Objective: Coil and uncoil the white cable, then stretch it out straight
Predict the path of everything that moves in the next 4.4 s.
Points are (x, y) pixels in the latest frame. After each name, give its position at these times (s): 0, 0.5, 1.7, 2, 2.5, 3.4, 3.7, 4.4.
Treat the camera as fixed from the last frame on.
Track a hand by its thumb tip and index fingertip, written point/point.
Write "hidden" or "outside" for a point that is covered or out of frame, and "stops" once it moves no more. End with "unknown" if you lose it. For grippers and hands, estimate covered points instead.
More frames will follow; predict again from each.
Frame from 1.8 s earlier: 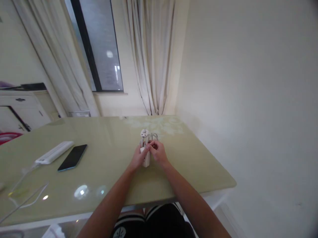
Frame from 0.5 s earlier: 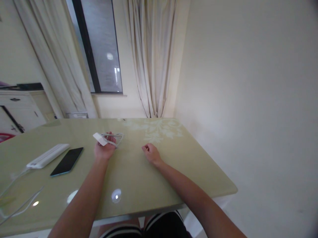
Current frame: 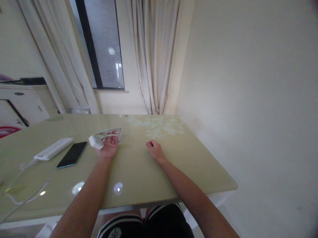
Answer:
white power strip with cable: (102, 139) (96, 147) (97, 149) (95, 148) (115, 139) (146, 141) stops
left hand: (100, 139)/(108, 133) (101, 141)/(104, 138) (111, 138)/(111, 140) (104, 137)/(104, 138) (135, 139)/(134, 140) (148, 151)/(150, 144) (146, 148)/(147, 144) (120, 136)/(129, 138)
right hand: (147, 142)/(147, 146) (147, 143)/(147, 146) (147, 144)/(146, 147) (147, 145)/(146, 147) (150, 140)/(149, 143) (154, 137)/(152, 141) (157, 136)/(156, 140) (167, 136)/(165, 135)

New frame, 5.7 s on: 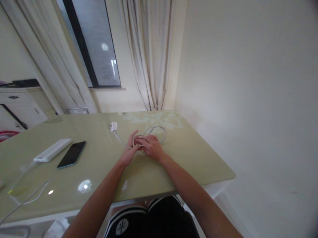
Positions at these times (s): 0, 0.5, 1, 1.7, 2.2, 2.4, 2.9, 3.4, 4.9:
white power strip with cable: (143, 136) (144, 135) (143, 139) (143, 137) (147, 138) (144, 137) (148, 137) stops
left hand: (141, 146)/(137, 131) (141, 146)/(138, 131) (139, 142)/(136, 131) (131, 137)/(127, 130) (135, 140)/(132, 133) (136, 141)/(134, 133) (121, 141)/(121, 135) (145, 138)/(144, 137) (139, 134)/(142, 132)
right hand: (142, 147)/(136, 141) (140, 148)/(140, 140) (145, 141)/(145, 140) (162, 132)/(164, 136) (164, 129)/(164, 132) (151, 137)/(152, 136) (179, 126)/(176, 131) (191, 127)/(181, 132) (176, 125)/(170, 131)

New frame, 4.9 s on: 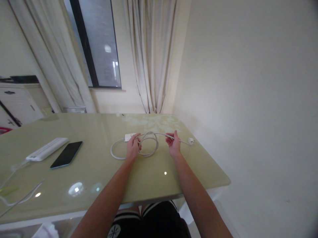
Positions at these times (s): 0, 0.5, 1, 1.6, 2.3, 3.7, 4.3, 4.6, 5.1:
white power strip with cable: (145, 141) (146, 143) (147, 143) (148, 145) (147, 145) (142, 144) (138, 142) stops
left hand: (138, 136)/(140, 134) (138, 136)/(139, 135) (146, 143)/(144, 138) (148, 143)/(148, 141) (152, 146)/(154, 140) (149, 142)/(147, 139) (140, 140)/(141, 136) (147, 144)/(149, 139) (148, 143)/(148, 142)
right hand: (175, 129)/(168, 135) (159, 134)/(159, 139) (164, 135)/(154, 142) (158, 136)/(160, 141) (153, 142)/(157, 146) (151, 143)/(153, 142) (155, 138)/(157, 139) (153, 139)/(156, 139) (154, 140)/(155, 140)

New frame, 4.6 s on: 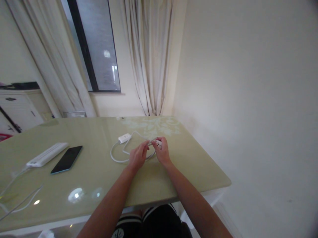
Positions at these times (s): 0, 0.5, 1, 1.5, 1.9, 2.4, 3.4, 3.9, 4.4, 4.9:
left hand: (147, 146)/(148, 141) (148, 146)/(147, 144) (148, 148)/(147, 147) (146, 144)/(148, 138) (129, 124)/(128, 120) (160, 145)/(170, 157) (120, 128)/(112, 124) (114, 145)/(109, 140) (149, 150)/(150, 150) (136, 140)/(141, 144)
right hand: (153, 141)/(156, 141) (153, 142)/(155, 142) (149, 145)/(153, 150) (147, 145)/(149, 143) (155, 140)/(157, 137) (148, 147)/(158, 131) (145, 160)/(146, 158) (148, 149)/(150, 149) (149, 146)/(150, 143) (168, 136)/(168, 133)

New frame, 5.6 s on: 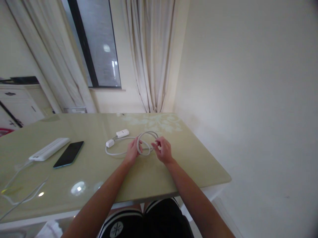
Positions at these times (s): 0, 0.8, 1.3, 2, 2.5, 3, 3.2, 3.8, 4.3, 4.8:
white power strip with cable: (131, 141) (140, 139) (138, 141) (140, 142) (139, 141) (139, 141) (151, 127) (171, 111) (170, 130) (161, 147)
left hand: (138, 137)/(141, 143) (127, 139)/(127, 143) (128, 136)/(130, 143) (127, 136)/(126, 147) (144, 145)/(143, 145) (164, 145)/(161, 126) (158, 135)/(155, 125) (136, 140)/(137, 143) (130, 160)/(127, 164) unknown
right hand: (152, 143)/(152, 141) (184, 130)/(181, 133) (151, 142)/(151, 142) (145, 149)/(150, 155) (149, 147)/(153, 137) (150, 130)/(149, 138) (171, 97)/(162, 110) (309, 15)/(280, 29) unknown

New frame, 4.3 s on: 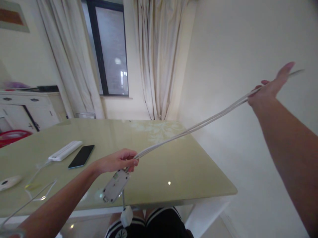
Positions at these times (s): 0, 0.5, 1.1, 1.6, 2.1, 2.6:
white power strip with cable: (175, 138) (165, 153) (159, 139) (171, 140) (163, 149) (148, 164)

